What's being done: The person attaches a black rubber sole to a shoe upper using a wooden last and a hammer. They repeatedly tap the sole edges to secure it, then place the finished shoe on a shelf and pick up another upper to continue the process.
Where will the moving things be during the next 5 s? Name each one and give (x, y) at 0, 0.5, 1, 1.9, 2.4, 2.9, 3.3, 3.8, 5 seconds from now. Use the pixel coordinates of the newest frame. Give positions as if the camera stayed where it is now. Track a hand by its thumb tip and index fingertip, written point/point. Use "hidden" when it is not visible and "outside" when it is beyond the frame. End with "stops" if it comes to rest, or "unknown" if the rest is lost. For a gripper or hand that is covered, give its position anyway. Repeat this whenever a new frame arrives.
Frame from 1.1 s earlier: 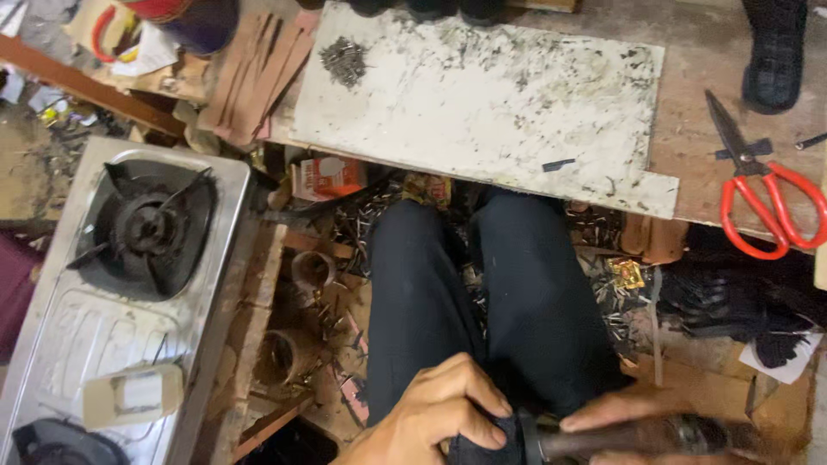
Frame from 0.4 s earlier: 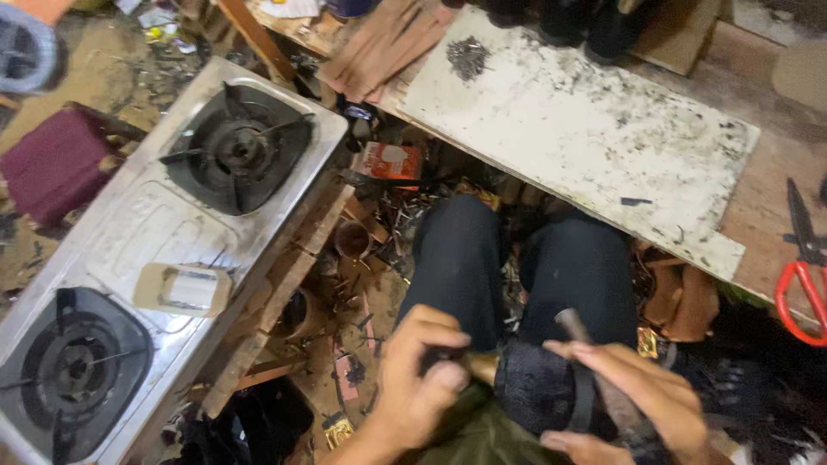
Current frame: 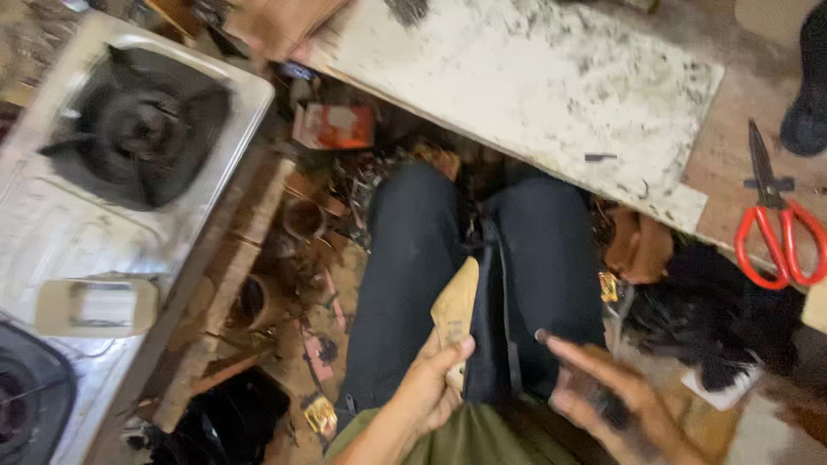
black shoe on a wooden last: (481, 323) (480, 328) (482, 324) (491, 236) (489, 232) (496, 235) (483, 229) (498, 240) (493, 228)
hammer with white-wrapped handle: (605, 403) (597, 402) (591, 377) (534, 319) (548, 265) (690, 348) (558, 275) (566, 266) (568, 280)
left hand: (467, 337)/(474, 311) (477, 354)/(473, 327) (476, 360)/(471, 329) (428, 242)/(429, 217) (432, 233)/(434, 210) (435, 230)/(435, 207) (460, 260)/(449, 197) (469, 275)/(469, 199) (453, 275)/(463, 194)
right hand: (557, 401)/(551, 350) (549, 405)/(536, 388) (544, 381)/(536, 373) (540, 339)/(543, 305) (554, 313)/(551, 272) (625, 361)/(608, 326) (546, 303)/(552, 279) (562, 305)/(570, 285) (554, 311)/(570, 288)

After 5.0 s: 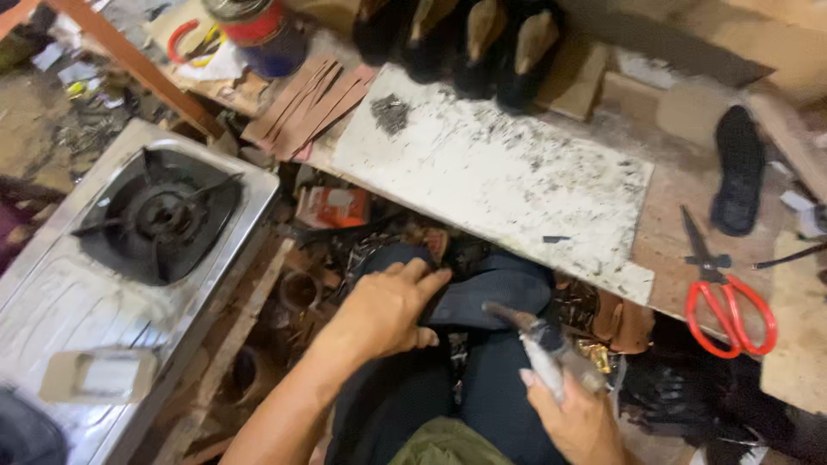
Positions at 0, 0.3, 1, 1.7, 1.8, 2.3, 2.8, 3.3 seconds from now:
black shoe on a wooden last: (465, 302) (460, 305) (466, 291) (451, 281) (450, 281) (450, 285) (459, 302) (456, 297)
hammer with white-wrapped handle: (544, 351) (542, 347) (668, 392) (586, 288) (584, 294) (626, 266) (708, 438) (550, 359)
left hand: (431, 345)/(438, 272) (427, 348)/(407, 271) (422, 332)/(410, 274) (407, 293)/(399, 253) (406, 292)/(398, 253) (405, 294)/(397, 255) (420, 346)/(403, 279) (415, 339)/(402, 275)
right hand: (533, 382)/(547, 359) (532, 378)/(541, 352) (559, 437)/(534, 392) (571, 333)/(573, 323) (569, 339)/(576, 321) (618, 310)/(635, 287) (612, 461)/(621, 395) (564, 404)/(554, 386)

